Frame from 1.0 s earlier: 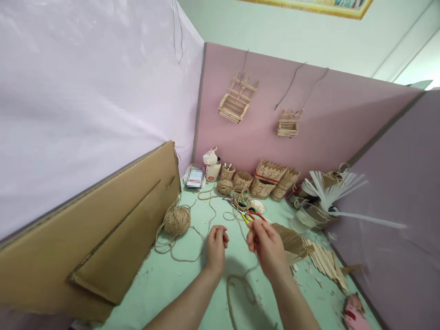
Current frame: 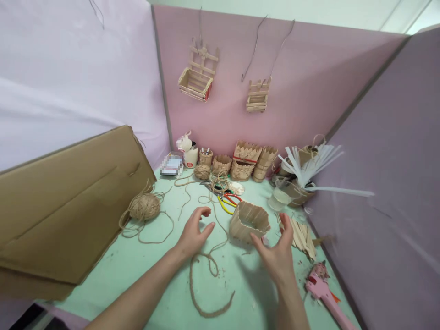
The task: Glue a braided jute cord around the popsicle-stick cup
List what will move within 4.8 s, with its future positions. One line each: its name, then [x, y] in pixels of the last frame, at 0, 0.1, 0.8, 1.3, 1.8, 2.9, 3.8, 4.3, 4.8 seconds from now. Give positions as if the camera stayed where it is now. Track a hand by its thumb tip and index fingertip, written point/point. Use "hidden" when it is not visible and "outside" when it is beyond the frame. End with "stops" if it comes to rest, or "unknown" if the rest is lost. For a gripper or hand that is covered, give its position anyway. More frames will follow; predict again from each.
popsicle-stick cup: [249, 224] [249, 224] [235, 224] [208, 200] [207, 201] [249, 229] [249, 223] stops
braided jute cord: [197, 307] [197, 307] [197, 307] [197, 307] [197, 307] [198, 308] [184, 269] [190, 262] [191, 272]
left hand: [212, 224]/[211, 212] [218, 232]/[218, 215] [231, 236]/[223, 204] [199, 200]/[219, 208] [206, 212]/[201, 191] [205, 260]/[208, 261] [204, 213]/[203, 212] [208, 216]/[209, 214] [212, 222]/[213, 222]
right hand: [253, 233]/[282, 213] [253, 234]/[280, 209] [238, 217]/[255, 201] [240, 223]/[234, 213] [222, 245]/[224, 240] [244, 228]/[265, 211] [230, 226]/[237, 217] [214, 226]/[214, 219] [220, 220]/[219, 222]

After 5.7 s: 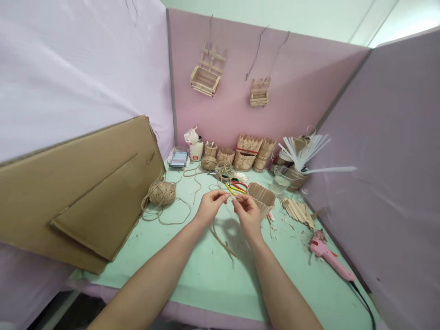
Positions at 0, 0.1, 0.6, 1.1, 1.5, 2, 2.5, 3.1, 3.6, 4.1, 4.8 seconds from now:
braided jute cord: [217, 237] [216, 236] [216, 243] [214, 241] [213, 242] [212, 238] [214, 246] [211, 262] [215, 265] [213, 258] [214, 259]
left hand: [230, 194]/[230, 196] [228, 193]/[228, 196] [231, 197]/[230, 200] [230, 196]/[230, 198] [232, 201]/[232, 203] [222, 191]/[225, 194] [225, 192]/[226, 197] [227, 209]/[221, 216] [228, 212]/[225, 220] [221, 206]/[225, 210] [223, 208]/[225, 214]
right hand: [235, 199]/[236, 197] [234, 201]/[238, 198] [241, 197]/[237, 202] [237, 198]/[235, 206] [238, 197]/[235, 203] [227, 195]/[224, 194] [236, 198]/[235, 193] [232, 202]/[234, 211] [237, 199]/[237, 206] [226, 211]/[225, 201] [228, 205]/[228, 206]

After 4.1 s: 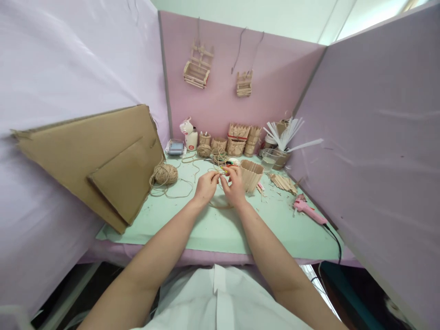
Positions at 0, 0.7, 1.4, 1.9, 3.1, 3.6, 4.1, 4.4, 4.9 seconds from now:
left hand: [219, 175]/[222, 178] [221, 175]/[223, 181] [222, 175]/[221, 177] [223, 174]/[221, 175] [224, 178]/[223, 184] [227, 183]/[226, 187] [223, 178]/[224, 182] [223, 178]/[223, 182] [226, 180]/[224, 185]
right hand: [223, 176]/[222, 170] [224, 172]/[225, 175] [224, 173]/[222, 176] [224, 174]/[222, 174] [224, 174]/[225, 177] [236, 169]/[236, 175] [225, 174]/[225, 174] [225, 174]/[226, 177] [229, 172]/[231, 177]

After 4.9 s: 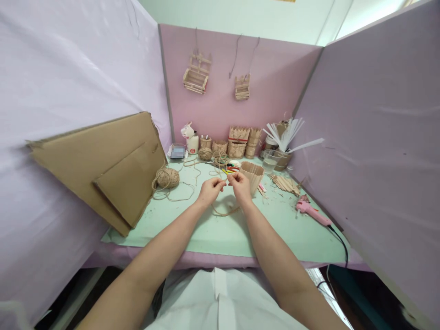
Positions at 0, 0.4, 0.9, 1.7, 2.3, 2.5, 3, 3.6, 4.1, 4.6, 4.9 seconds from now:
left hand: [225, 183]/[224, 188] [225, 181]/[226, 183] [222, 180]/[225, 181] [223, 180]/[224, 184] [230, 187]/[232, 191] [227, 183]/[229, 187] [220, 180]/[222, 185] [223, 182]/[224, 187] [221, 179]/[222, 180] stops

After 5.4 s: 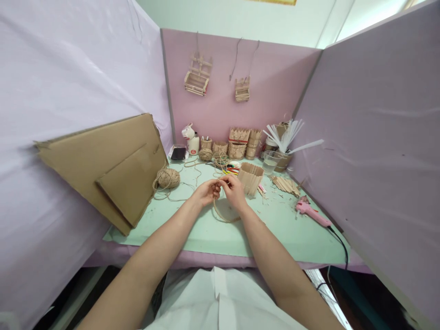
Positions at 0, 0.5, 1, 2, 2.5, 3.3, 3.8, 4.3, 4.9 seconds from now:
left hand: [220, 180]/[220, 182] [224, 182]/[223, 185] [230, 187]/[229, 192] [224, 182]/[226, 183] [222, 181]/[224, 183] [228, 183]/[230, 186] [220, 179]/[223, 181] [219, 181]/[222, 179] [223, 181]/[225, 183]
right hand: [221, 180]/[219, 183] [225, 177]/[225, 179] [240, 171]/[240, 176] [225, 177]/[226, 180] [226, 176]/[224, 178] [233, 173]/[232, 183] [225, 177]/[232, 186] [220, 180]/[223, 183] [225, 177]/[225, 179]

